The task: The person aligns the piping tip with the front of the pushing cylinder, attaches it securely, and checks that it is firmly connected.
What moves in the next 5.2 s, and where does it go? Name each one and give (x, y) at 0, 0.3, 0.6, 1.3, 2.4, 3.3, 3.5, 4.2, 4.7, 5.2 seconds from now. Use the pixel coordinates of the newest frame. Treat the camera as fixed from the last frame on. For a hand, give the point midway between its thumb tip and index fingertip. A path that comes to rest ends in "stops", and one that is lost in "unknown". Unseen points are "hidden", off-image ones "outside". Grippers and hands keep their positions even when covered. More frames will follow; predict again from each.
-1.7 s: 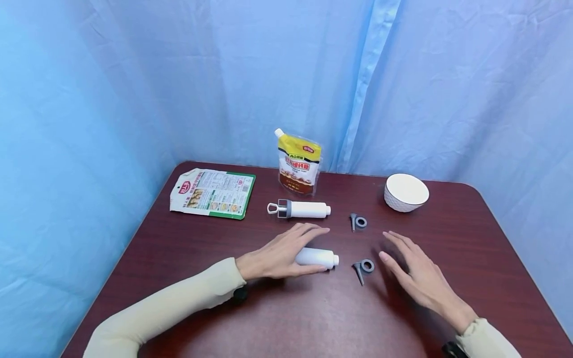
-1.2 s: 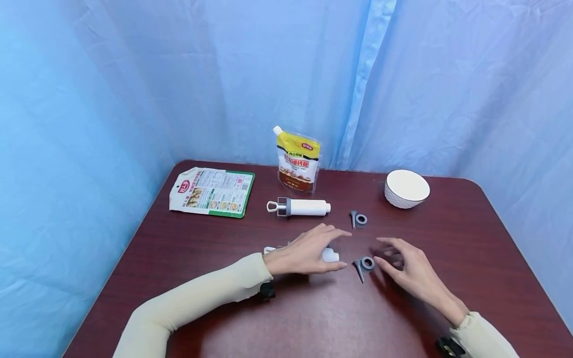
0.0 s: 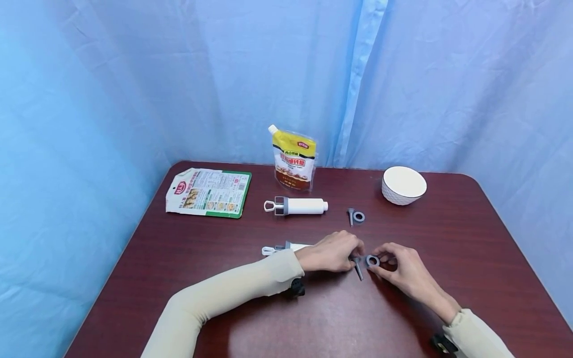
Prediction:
grey piping tip: (358, 268) (358, 270) (361, 271) (358, 253) (356, 241) (355, 240) (356, 240) (361, 241) (359, 239) (364, 241)
grey screw ring: (372, 262) (373, 262) (374, 263) (373, 255) (366, 243) (355, 239) stops
left hand: (360, 258) (359, 261) (360, 263) (358, 248) (357, 239) stops
right hand: (375, 260) (375, 261) (375, 261) (376, 253) (370, 243) (359, 239) stops

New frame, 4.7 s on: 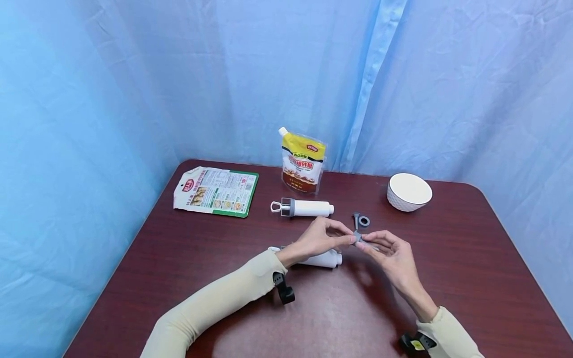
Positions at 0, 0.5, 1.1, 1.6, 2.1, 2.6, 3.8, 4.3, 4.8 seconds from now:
grey piping tip: (365, 242) (370, 244) (370, 244) (372, 246) (376, 248) (376, 253) (371, 259) (369, 259) (366, 260)
grey screw ring: (357, 238) (359, 238) (363, 240) (364, 242) (368, 245) (368, 250) (362, 257) (360, 258) (357, 259)
left hand: (359, 238) (361, 240) (352, 239) (335, 246) (319, 256) (314, 255) (317, 253) (319, 253) (323, 255)
right hand: (365, 240) (364, 239) (368, 240) (371, 243) (374, 245) (374, 251) (368, 256) (365, 257) (362, 259)

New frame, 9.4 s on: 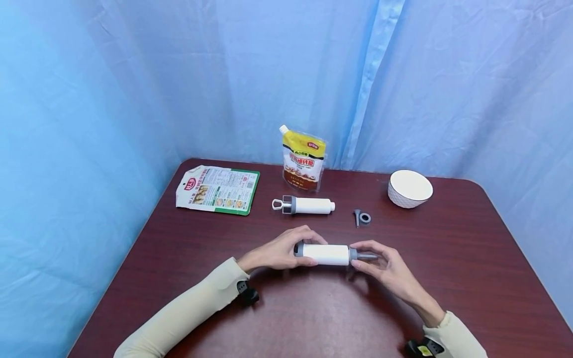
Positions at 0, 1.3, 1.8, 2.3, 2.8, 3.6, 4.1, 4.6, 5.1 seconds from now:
grey piping tip: (364, 257) (365, 257) (365, 258) (364, 254) (364, 255) (364, 254) (360, 259) (357, 264) (354, 265)
grey screw ring: (354, 256) (353, 256) (352, 257) (352, 253) (351, 254) (351, 253) (350, 257) (346, 263) (344, 263)
right hand: (356, 254) (356, 251) (354, 254) (353, 250) (353, 251) (353, 250) (350, 256) (347, 263) (345, 264)

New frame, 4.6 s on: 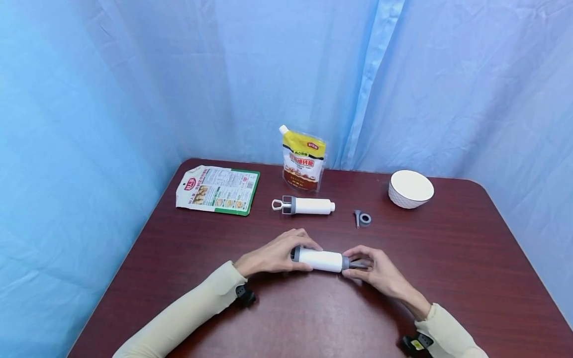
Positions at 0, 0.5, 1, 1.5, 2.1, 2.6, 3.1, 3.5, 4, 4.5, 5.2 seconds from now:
left hand: (321, 258) (319, 260) (324, 249) (338, 229) (358, 217) (362, 210) (365, 212) (363, 214) (362, 213) (361, 215) (354, 213)
right hand: (347, 264) (345, 265) (347, 259) (361, 244) (372, 230) (373, 219) (369, 218) (369, 219) (374, 219) (376, 219) (375, 225)

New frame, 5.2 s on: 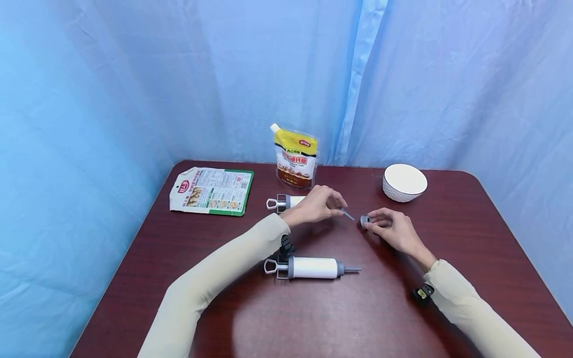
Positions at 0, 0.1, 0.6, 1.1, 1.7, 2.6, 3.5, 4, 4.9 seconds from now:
grey piping tip: (346, 214) (346, 214) (343, 215) (342, 218) (341, 220) (347, 224) stops
grey screw ring: (364, 221) (364, 222) (361, 223) (358, 222) (349, 222) (341, 222) (337, 226) stops
left hand: (348, 209) (347, 209) (343, 211) (340, 213) (340, 217) (341, 223) (337, 225) (336, 228) (320, 214)
right hand: (370, 220) (369, 221) (366, 223) (364, 222) (356, 222) (347, 222) (342, 226) (341, 228) (343, 223)

